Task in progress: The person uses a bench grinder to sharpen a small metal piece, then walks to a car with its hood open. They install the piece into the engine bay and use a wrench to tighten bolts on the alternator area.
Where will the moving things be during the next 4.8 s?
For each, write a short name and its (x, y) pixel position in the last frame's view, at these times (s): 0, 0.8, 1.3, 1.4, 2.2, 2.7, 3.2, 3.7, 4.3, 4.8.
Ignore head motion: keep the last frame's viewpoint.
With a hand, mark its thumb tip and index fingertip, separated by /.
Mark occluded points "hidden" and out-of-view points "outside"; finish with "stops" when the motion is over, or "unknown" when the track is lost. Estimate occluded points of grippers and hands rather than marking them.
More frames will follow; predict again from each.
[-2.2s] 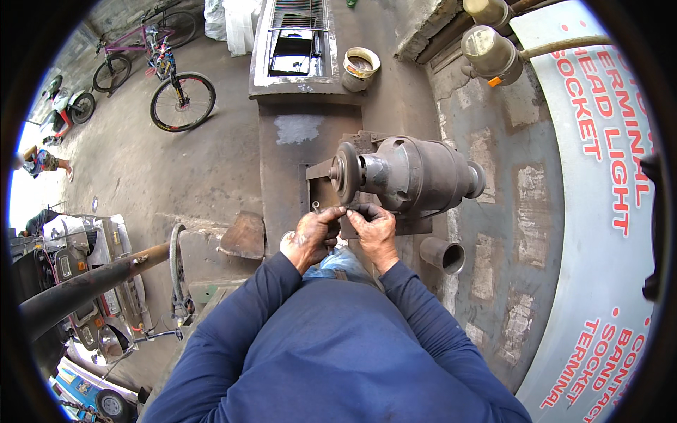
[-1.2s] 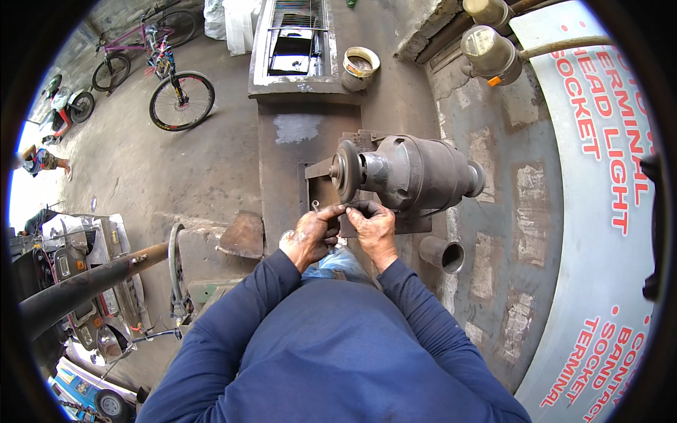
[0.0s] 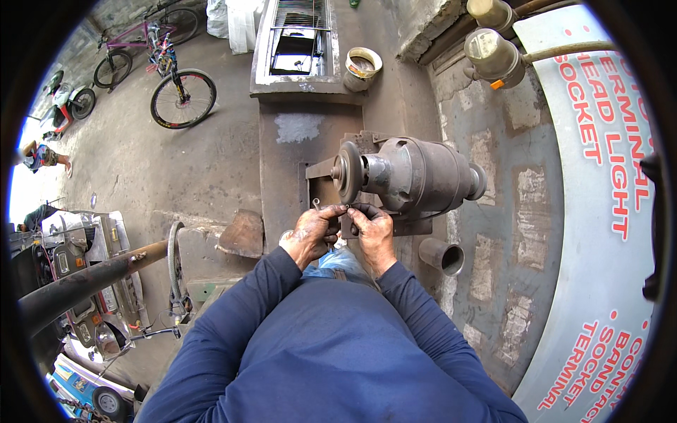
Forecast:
small dark metal piece: (348, 207) hidden hidden hidden hidden hidden hidden outside outside outside
small silver combination wrench: (317, 206) (315, 262) (319, 361) (322, 375) outside outside outside outside outside outside
left hand: (342, 206)/(339, 211) (331, 257)/(324, 268) (324, 353)/(329, 356) (325, 371)/(329, 370) outside outside outside outside outside outside
right hand: (350, 212)/(346, 212) (387, 236)/(386, 238) (338, 306)/(334, 303) (335, 367)/(326, 366) outside outside outside outside outside outside

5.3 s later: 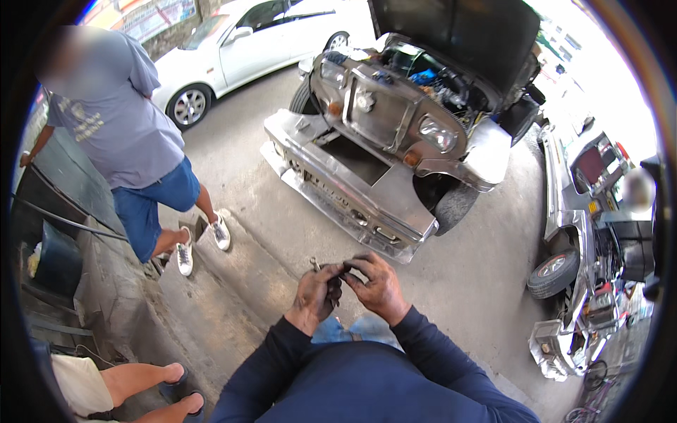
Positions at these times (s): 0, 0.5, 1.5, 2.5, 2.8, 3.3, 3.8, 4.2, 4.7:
small dark metal piece: (345, 269) (296, 160) hidden hidden hidden hidden hidden (378, 65) hidden
small silver combination wrench: (316, 268) (281, 165) (238, 99) (318, 57) (333, 57) (344, 53) stops
left hand: (338, 268)/(342, 274) (292, 163)/(294, 165) (237, 97)/(240, 99) (313, 54)/(316, 56) (332, 54)/(334, 55) (344, 52)/(345, 54) (362, 51)/(360, 54) (378, 64)/(376, 65) (380, 71)/(378, 73)
right hand: (348, 277)/(348, 263) (297, 159)/(298, 160) (263, 89)/(264, 91) (303, 56)/(304, 57) (325, 51)/(327, 51) (345, 50)/(346, 52) (360, 51)/(362, 53) (376, 64)/(377, 66) (379, 71)/(380, 74)

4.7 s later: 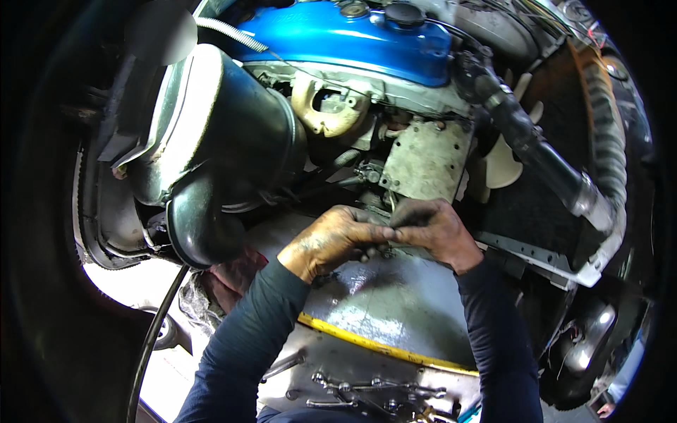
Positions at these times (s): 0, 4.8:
left hand: (388, 231)/(387, 236) (361, 127)/(373, 137)
right hand: (393, 238)/(391, 228) (414, 256)/(413, 250)

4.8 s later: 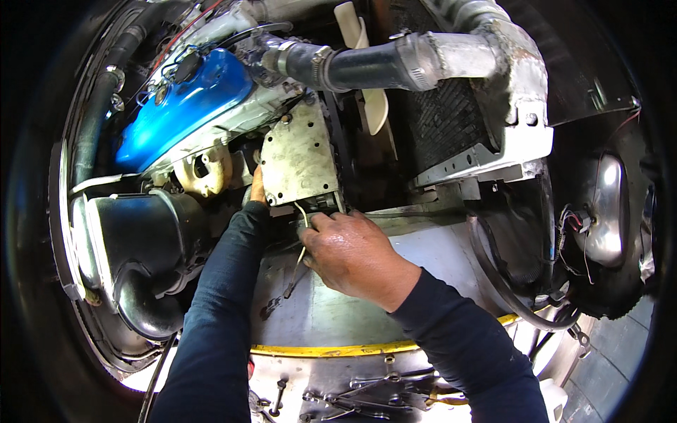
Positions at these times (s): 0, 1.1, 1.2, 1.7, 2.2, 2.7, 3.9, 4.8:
small dark metal piece: hidden hidden hidden (291, 237) (306, 243) (305, 235) (310, 230) hidden
left hand: (260, 158)/(279, 158) (263, 160)/(280, 158) (271, 174)/(274, 163) (281, 234)/(291, 234) (302, 247)/(314, 254) (299, 240)/(317, 251) (309, 258)/(316, 245) (332, 273)/(325, 260)
right hand: (318, 252)/(316, 246) (323, 252)/(324, 233) (324, 250)/(325, 228) (305, 257)/(297, 235) (310, 255)/(307, 240) (311, 246)/(305, 230) (316, 236)/(320, 231) (276, 159)/(279, 153)

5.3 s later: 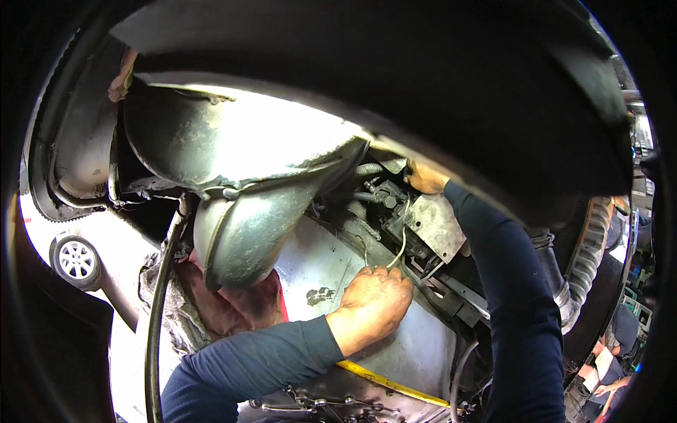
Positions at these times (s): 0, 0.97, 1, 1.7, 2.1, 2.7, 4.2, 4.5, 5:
left hand: (393, 301)/(394, 291) (389, 288)/(387, 274) (390, 287)/(387, 273) (459, 180)/(454, 164) (460, 171)/(449, 159) (459, 166)/(447, 151) (450, 158)/(432, 140) (454, 158)/(435, 137) (460, 164)/(436, 142)
right hand: (407, 179)/(413, 173) (470, 251)/(468, 248) (465, 266)/(463, 263) (458, 285)/(463, 279) (457, 286)/(460, 282) (456, 288)/(456, 283) (453, 284)/(451, 281) stops

